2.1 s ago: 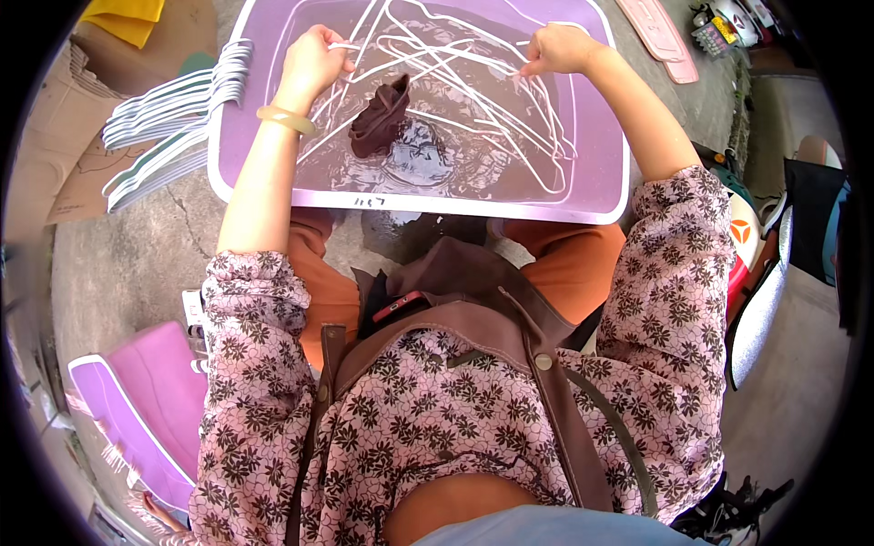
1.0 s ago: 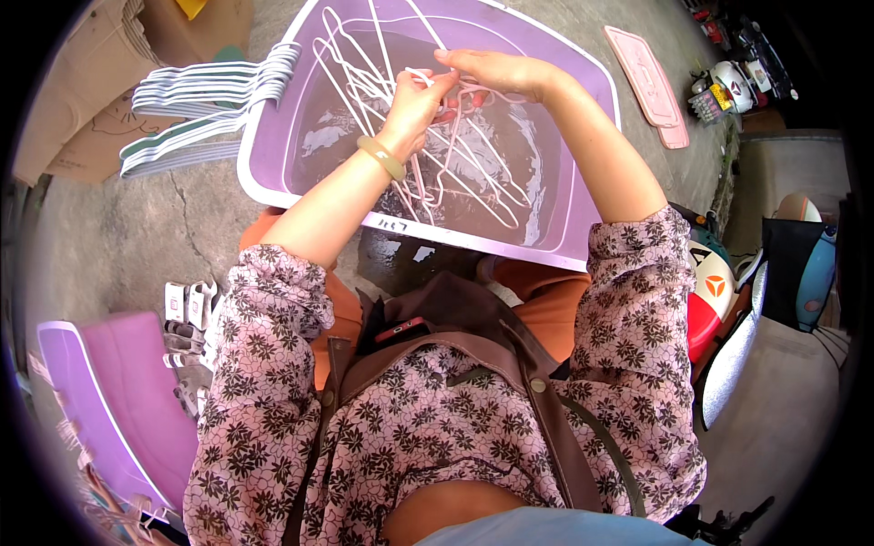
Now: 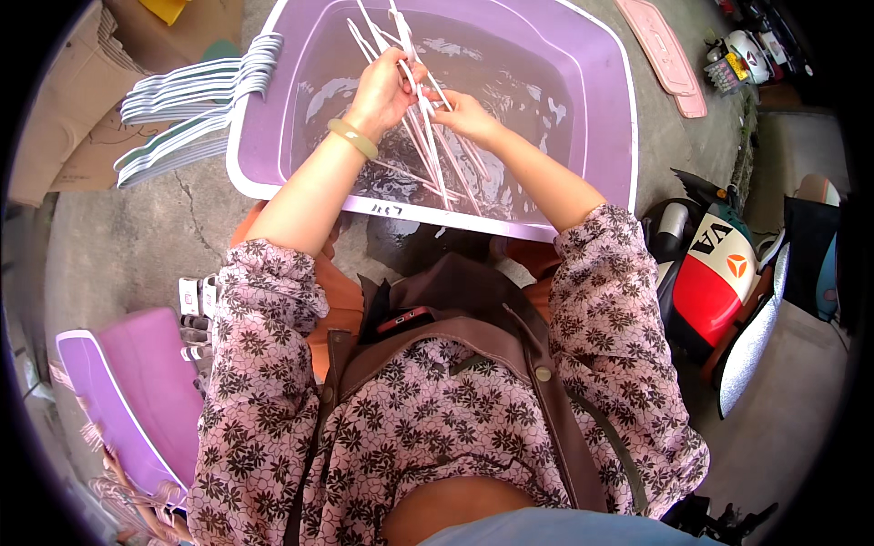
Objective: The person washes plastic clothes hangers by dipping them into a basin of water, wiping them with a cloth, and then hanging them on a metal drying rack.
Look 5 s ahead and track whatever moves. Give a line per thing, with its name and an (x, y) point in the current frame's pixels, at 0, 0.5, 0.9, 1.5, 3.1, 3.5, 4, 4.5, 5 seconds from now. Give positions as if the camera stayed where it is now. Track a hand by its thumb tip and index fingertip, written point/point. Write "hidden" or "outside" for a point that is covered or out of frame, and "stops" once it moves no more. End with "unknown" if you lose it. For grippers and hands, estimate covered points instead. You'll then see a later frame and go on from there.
bunch of pale pink plastic hangers: (423, 116) (402, 104) (409, 102) (434, 98) (460, 110) (427, 90) (380, 92) (429, 105) (387, 131)
single pale pink plastic hanger: hidden hidden hidden hidden (434, 153) (440, 135) (528, 131) (463, 51) (420, 73)
left hand: (402, 53)/(413, 60) (396, 53)/(401, 61) (426, 64)/(432, 70) (480, 62)/(439, 31) outside outside (375, 9)/outside (399, 19)/(425, 21) (381, 53)/(394, 42)
right hand: (428, 123)/(429, 100) (481, 67)/(485, 63) (455, 61)/(465, 52) (462, 40)/(464, 31) (475, 173)/(474, 144) (474, 143)/(475, 136) (555, 120)/(555, 124) (493, 89)/(490, 90) (462, 110)/(467, 106)

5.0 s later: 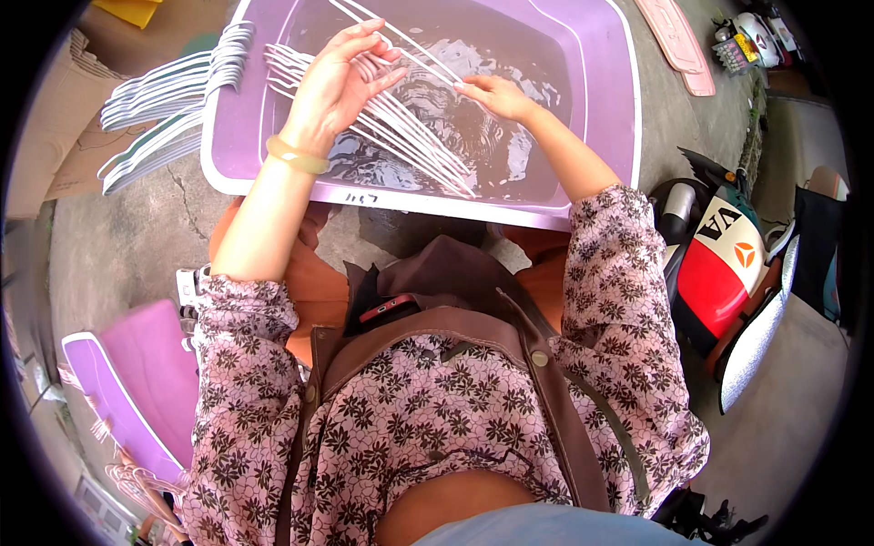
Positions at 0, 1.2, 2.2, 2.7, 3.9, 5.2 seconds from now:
bunch of pale pink plastic hangers: (380, 116) (358, 131) (392, 87) (397, 87) (439, 84) (367, 25)
left hand: (372, 36)/(386, 25) (321, 96)/(336, 86) (439, 56)/(435, 56) (397, 14)/(411, 10) outside outside
right hand: (460, 92)/(466, 87) (494, 132)/(489, 134) (414, 44)/(406, 53) (404, 112)/(427, 52) (447, 53)/(441, 52) (367, 186)/(358, 169)

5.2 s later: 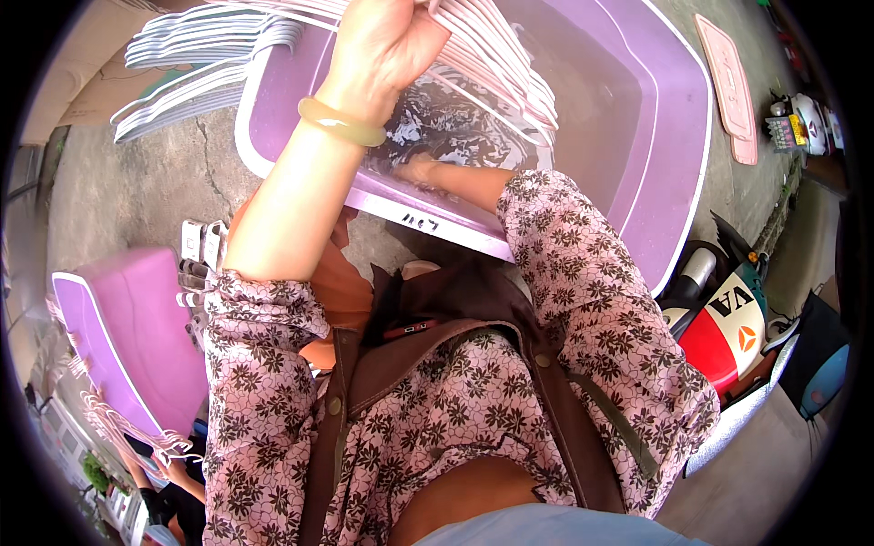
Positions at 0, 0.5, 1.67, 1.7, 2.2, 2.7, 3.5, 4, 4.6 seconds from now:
bunch of pale pink plastic hangers: (457, 34) (466, 42) (496, 38) (497, 41) (507, 33) (504, 34) (477, 31) (501, 24) (502, 37)
dark brown cloth: hidden hidden (552, 83) (560, 87) (551, 81) (536, 104) (529, 79) (550, 126) (558, 77)
left hand: outside outside (518, 12)/(540, 14) (518, 11)/(536, 14) (524, 5)/(554, 15) outside/(566, 5) (507, 11)/(545, 15) outside (517, 7)/(529, 4)
right hand: (403, 188)/(397, 168) (392, 143)/(394, 136) (550, 95)/(559, 72) (559, 100)/(567, 79) (539, 98)/(544, 97) (549, 111)/(549, 114) (538, 80)/(545, 80) (596, 122)/(587, 119) (537, 84)/(580, 58)

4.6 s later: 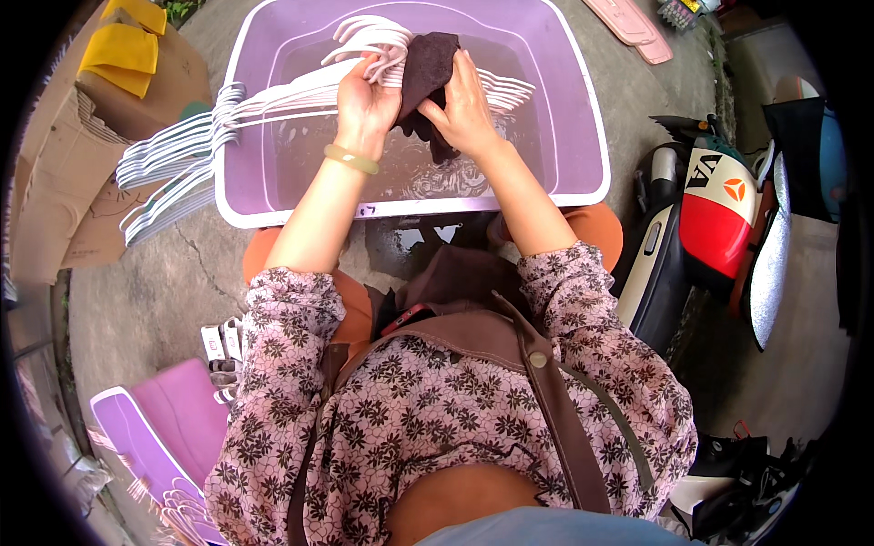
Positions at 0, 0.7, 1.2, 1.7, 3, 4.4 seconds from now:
bunch of pale pink plastic hangers: (376, 82) (373, 78) (377, 88) (414, 81) (438, 109) (462, 138)
dark brown cloth: (427, 85) (431, 137) (472, 159) (456, 156) (456, 137) (512, 78)
left hand: (373, 54)/(378, 46) (357, 56)/(375, 48) (338, 48)/(367, 37) (425, 55)/(434, 68) (463, 97)/(455, 131) (454, 124)/(443, 172)
right hand: (416, 100)/(433, 61) (428, 136)/(424, 103) (473, 170)/(478, 143) (455, 176)/(468, 145) (443, 124)/(449, 117) (511, 60)/(519, 46)

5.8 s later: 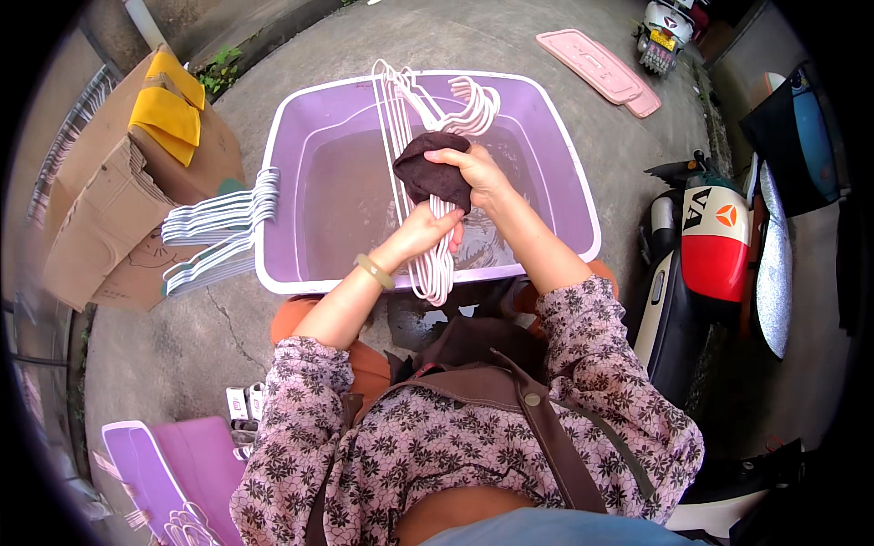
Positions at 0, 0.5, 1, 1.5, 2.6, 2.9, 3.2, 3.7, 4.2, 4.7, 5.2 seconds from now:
bunch of pale pink plastic hangers: (426, 177) (409, 179) (394, 127) (391, 142) (426, 167) (433, 180) (423, 200) (423, 193) (424, 193) (415, 168) (401, 202)
dark brown cloth: (432, 169) (420, 188) (514, 158) (457, 179) (438, 128) (471, 131) (477, 164) (476, 139) (484, 150) (442, 212) (479, 206)
left hand: (463, 216)/(465, 230) (429, 112)/(444, 128) (404, 74)/(415, 77) (435, 120)/(438, 125) (440, 176)/(445, 170) (448, 192)/(442, 201) (435, 209)/(428, 220) (439, 206)/(428, 211) (424, 224)/(419, 223) (416, 182)/(413, 190) (409, 209)/(402, 212)
right hand: (432, 159)/(428, 148) (423, 171)/(421, 153) (551, 84)/(519, 70) (456, 106)/(447, 106) (428, 135)/(423, 121) (450, 83)/(459, 86) (450, 116)/(456, 122) (481, 60)/(483, 87) (472, 70)/(468, 89) (435, 146)/(413, 152) (487, 161)/(491, 160)

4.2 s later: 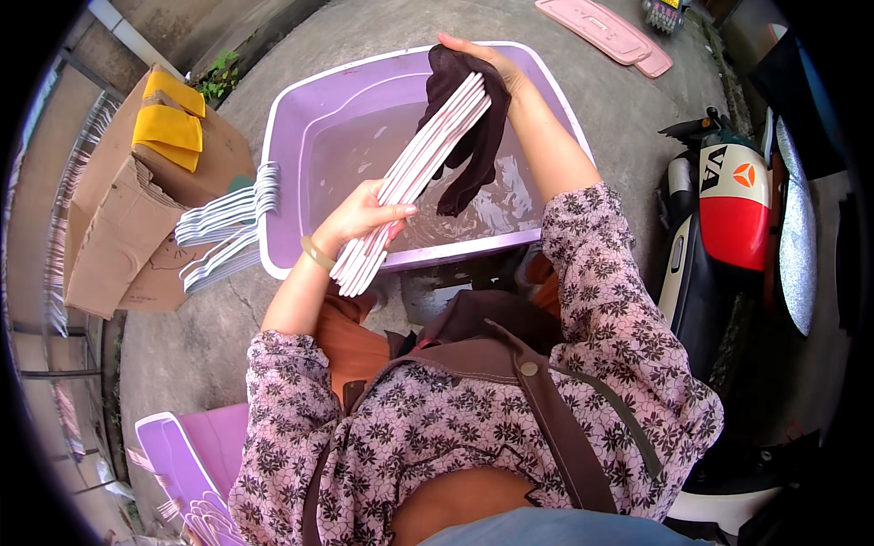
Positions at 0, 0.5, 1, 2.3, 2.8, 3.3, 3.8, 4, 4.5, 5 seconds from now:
bunch of pale pink plastic hangers: (412, 175) (401, 150) (405, 181) (414, 172) (417, 170) (389, 183) (398, 173) (390, 180) (372, 145) (429, 151)
dark brown cloth: (471, 123) (439, 190) (486, 178) (435, 131) (432, 147) (404, 122) (401, 150) (423, 190) (449, 222) hidden
left hand: (416, 207)/(412, 206) (403, 165)/(402, 173) (413, 188)/(407, 191) (434, 195)/(423, 194) (431, 184)/(425, 207) (371, 160)/(397, 189) (403, 155)/(423, 192) (382, 159)/(407, 189) (340, 81)/(365, 95) (439, 134)/(440, 157)
right hand: (446, 40)/(445, 61) (426, 123)/(403, 132) (489, 131)/(493, 129) (416, 100)/(418, 92) (434, 86)/(410, 93) (409, 139)/(397, 120) (382, 107)/(381, 116) (398, 186)/(399, 191) (439, 191)/(435, 197) (429, 165)/(414, 168)

